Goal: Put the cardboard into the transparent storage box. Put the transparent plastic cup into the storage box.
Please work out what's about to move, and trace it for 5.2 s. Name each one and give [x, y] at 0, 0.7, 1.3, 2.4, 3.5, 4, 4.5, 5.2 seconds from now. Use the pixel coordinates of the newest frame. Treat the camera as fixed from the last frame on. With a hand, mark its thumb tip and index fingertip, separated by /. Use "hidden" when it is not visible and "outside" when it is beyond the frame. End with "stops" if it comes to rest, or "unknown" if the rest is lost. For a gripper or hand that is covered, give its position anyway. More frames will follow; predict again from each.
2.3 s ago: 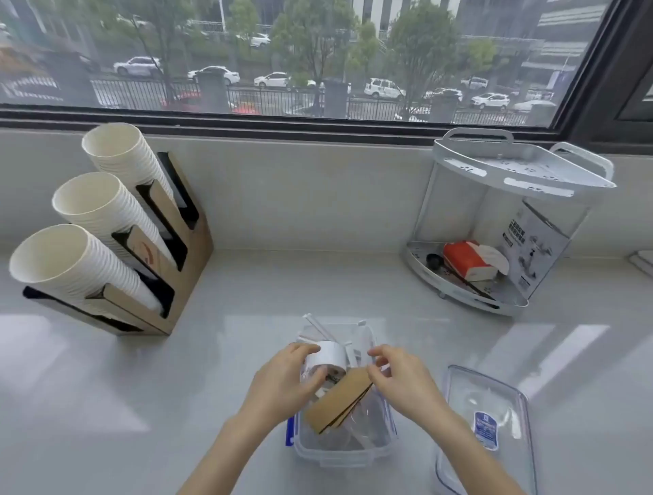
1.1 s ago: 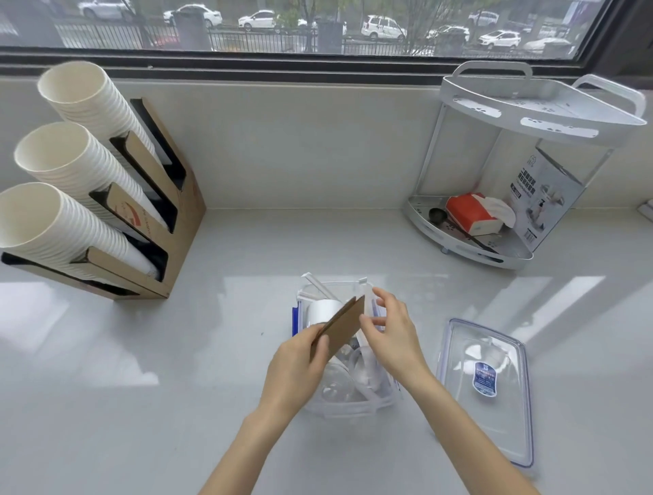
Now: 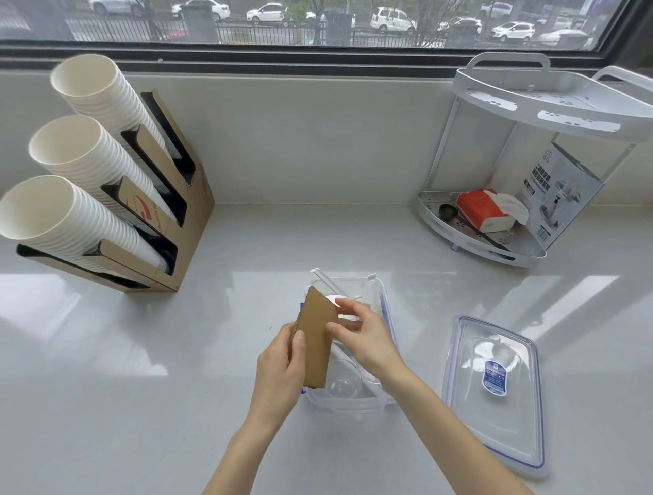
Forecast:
brown cardboard sleeves: [315, 337] [295, 324] [310, 322] [311, 325] [315, 377] stops
small transparent plastic cup: [345, 380] [345, 380] [345, 380] [345, 380] [345, 380] [345, 358] [348, 357] [348, 349]
small transparent plastic cup: hidden hidden hidden hidden [374, 366] [380, 328] [374, 339] [366, 341]
left hand: [296, 327]/[312, 336] [288, 331]/[302, 327] [310, 332]/[319, 323] [316, 344]/[308, 306] [335, 394]/[329, 386] [330, 341]/[329, 347] [338, 341]/[348, 343] [353, 367]/[354, 326]
right hand: [329, 322]/[330, 297] [301, 330]/[297, 318] [325, 334]/[311, 324] [324, 341]/[325, 316] [382, 338]/[372, 323] [399, 309]/[389, 308] [368, 325]/[362, 331] [381, 322]/[373, 326]

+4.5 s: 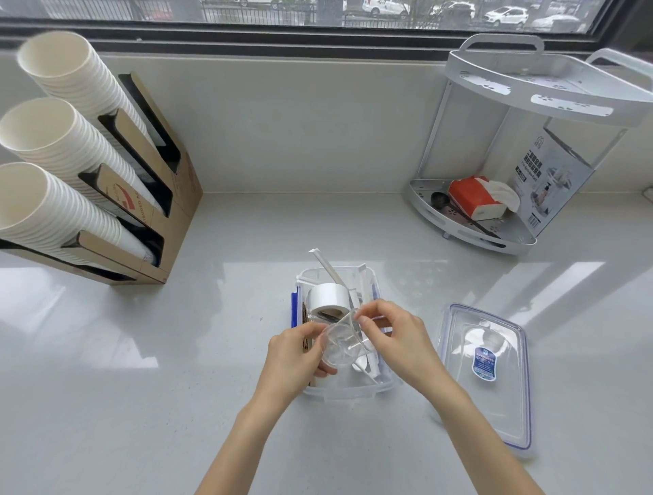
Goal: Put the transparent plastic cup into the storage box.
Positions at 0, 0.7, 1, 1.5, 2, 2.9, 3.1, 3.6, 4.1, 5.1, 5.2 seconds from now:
small transparent plastic cup: [339, 347] [339, 339] [330, 341] [283, 329] [292, 331] [321, 334] [323, 333] [324, 333] [329, 331] [329, 359] [330, 359]
small transparent plastic cup: [365, 329] [357, 330] [341, 336] hidden hidden hidden hidden hidden hidden hidden hidden
small transparent plastic cup: hidden hidden hidden hidden [327, 320] [343, 286] [329, 306] [325, 319] hidden hidden hidden
left hand: [329, 331]/[340, 332] [344, 357]/[345, 316] [345, 354]/[338, 324] [290, 332]/[279, 316] [293, 334]/[283, 316] [326, 337]/[314, 314] [328, 335]/[317, 314] [331, 325]/[323, 302] [332, 314]/[323, 298] [325, 326]/[331, 313] [324, 326]/[330, 314]
right hand: [359, 314]/[354, 321] [372, 311]/[364, 315] [346, 313]/[333, 310] [320, 349]/[311, 332] [327, 325]/[327, 323] [360, 283]/[361, 290] [339, 312]/[339, 319] [334, 323]/[327, 321] [338, 317]/[333, 314] [361, 344]/[346, 331] [365, 344]/[351, 333]

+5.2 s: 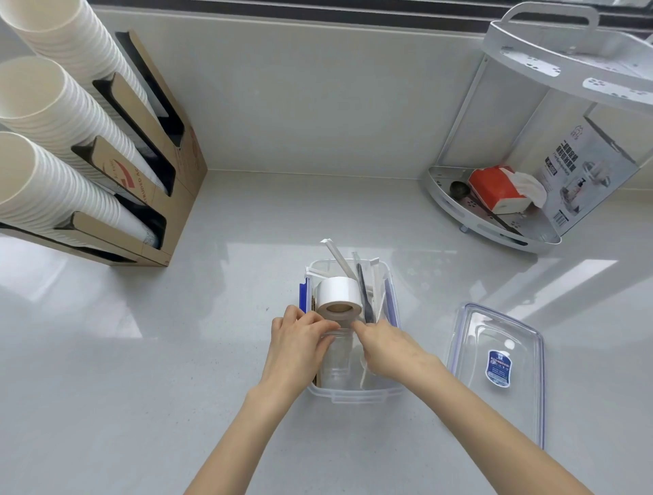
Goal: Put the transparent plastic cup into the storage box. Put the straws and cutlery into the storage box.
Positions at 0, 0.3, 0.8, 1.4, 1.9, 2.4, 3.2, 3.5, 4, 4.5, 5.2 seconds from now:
white paper-wrapped straws: [375, 306] [375, 306] [375, 332] [372, 337] [375, 324] [379, 315] [396, 263] [419, 277] [430, 301] [422, 307] [420, 306]
black plastic fork and white spoon: [366, 301] [366, 301] [366, 301] [366, 301] [366, 301] [366, 301] [377, 325] [381, 335] [385, 336] [394, 327] [397, 316]
left hand: [334, 324]/[340, 310] [332, 322]/[337, 304] [337, 298]/[328, 264] [329, 312]/[329, 297] [348, 300]/[339, 279] [330, 278]/[327, 275] [368, 296]/[368, 286] [380, 313]/[370, 315] [384, 320]/[370, 318] [390, 319]/[387, 322] [390, 304]/[397, 312]
right hand: [376, 343]/[361, 330] [369, 332]/[356, 321] [344, 260]/[353, 236] [308, 264]/[298, 263] [354, 241]/[349, 243] [378, 241]/[373, 247] [414, 221]/[405, 220] [447, 229]/[438, 232] [463, 253]/[451, 258] [453, 261]/[439, 263] [457, 262]/[445, 266]

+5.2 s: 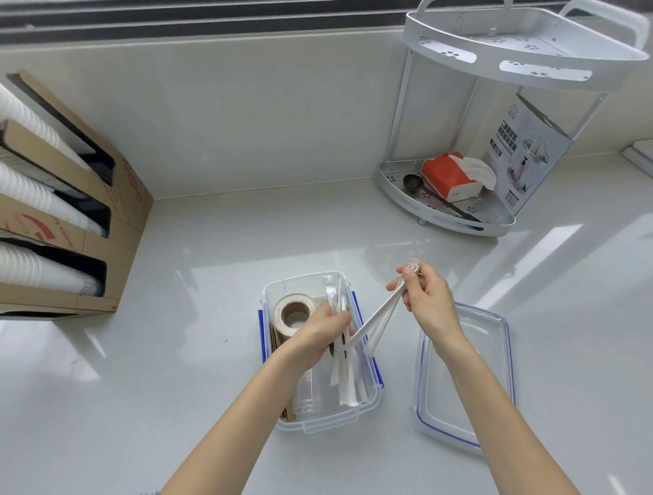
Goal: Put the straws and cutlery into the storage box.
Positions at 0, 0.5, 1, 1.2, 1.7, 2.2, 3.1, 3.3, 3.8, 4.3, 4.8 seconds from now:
white paper-wrapped straws: [379, 314] [369, 301] [304, 320] [299, 322] [267, 347] [261, 349] [290, 353] [298, 349] [300, 336] [304, 344] [325, 311]
black plastic fork and white spoon: [336, 342] [307, 327] hidden hidden hidden hidden hidden hidden hidden hidden [280, 331]
left hand: [347, 318]/[355, 324] [304, 278]/[310, 285] [332, 295]/[332, 301] [324, 302]/[321, 313] [284, 298]/[278, 321] [278, 301]/[274, 325] [305, 300]/[314, 319] [299, 301]/[318, 316] [289, 299]/[307, 303] [298, 297]/[317, 297] [280, 294]/[302, 299]
right hand: [406, 265]/[395, 271] [392, 244]/[381, 252] [310, 267]/[311, 275] [311, 259]/[311, 266] [328, 361]/[334, 326] [342, 344]/[335, 323] [280, 290]/[290, 302] [294, 280]/[293, 298] [291, 284]/[290, 288] [291, 289]/[289, 296] [325, 263]/[315, 279]

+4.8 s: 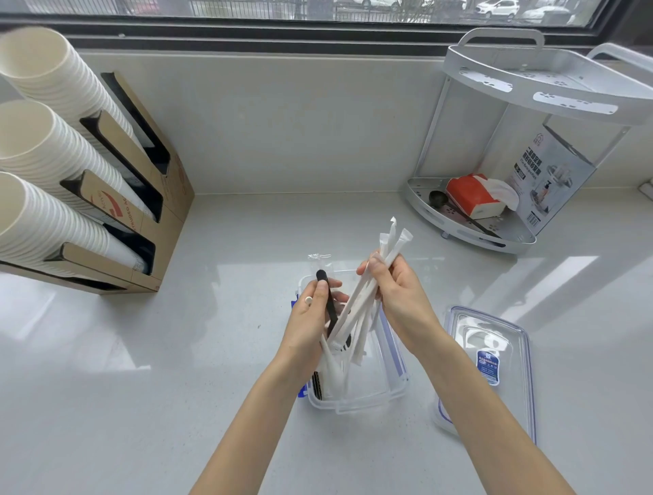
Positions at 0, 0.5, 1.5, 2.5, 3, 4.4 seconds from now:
white paper-wrapped straws: [367, 296] [383, 302] [367, 344] [367, 350] [366, 343] [366, 355]
black plastic fork and white spoon: [329, 308] [343, 309] [305, 317] [304, 325] stops
left hand: [325, 279]/[345, 285] [331, 280]/[351, 283] [284, 279]/[304, 282] [279, 277]/[302, 287] [281, 279]/[302, 289] [286, 277]/[304, 294]
right hand: [369, 254]/[361, 266] [398, 251]/[389, 256] [353, 304]/[355, 312] [355, 339]/[369, 344] [367, 335]/[377, 342] [359, 313]/[353, 311]

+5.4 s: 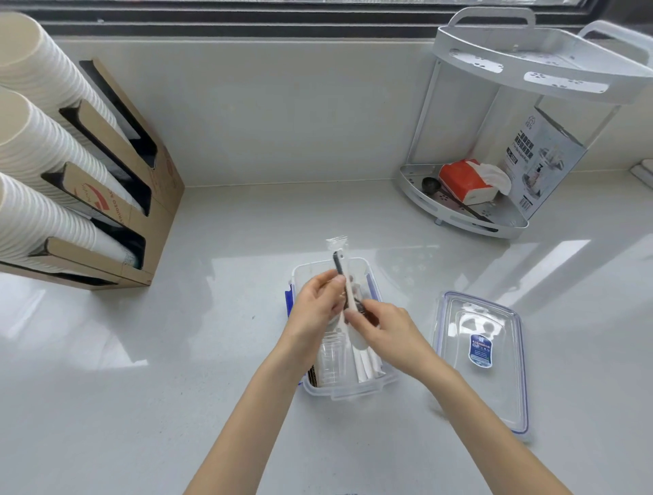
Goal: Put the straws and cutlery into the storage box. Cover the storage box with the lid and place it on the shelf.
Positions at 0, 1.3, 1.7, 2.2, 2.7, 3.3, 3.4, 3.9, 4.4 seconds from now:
black plastic fork and white spoon: [349, 296] [359, 331] stops
clear lid with blue trim and label: [481, 357] [481, 357] [481, 357] [484, 357] [495, 345] [428, 288] [403, 291] [349, 318] [344, 319]
left hand: [343, 274]/[346, 270] [368, 306]/[379, 310] [431, 324]/[431, 316] [454, 366]/[431, 354] [469, 360]/[440, 334] [396, 308]/[375, 282] [370, 311]/[352, 286] [315, 344]/[304, 321] [310, 347]/[298, 325]
right hand: [344, 307]/[361, 329] [381, 310]/[375, 305] [483, 327]/[473, 319] [522, 363]/[529, 362] [524, 354]/[529, 345] [461, 294]/[454, 282] [442, 296]/[433, 284] [387, 317]/[384, 291] [383, 315]/[381, 289]

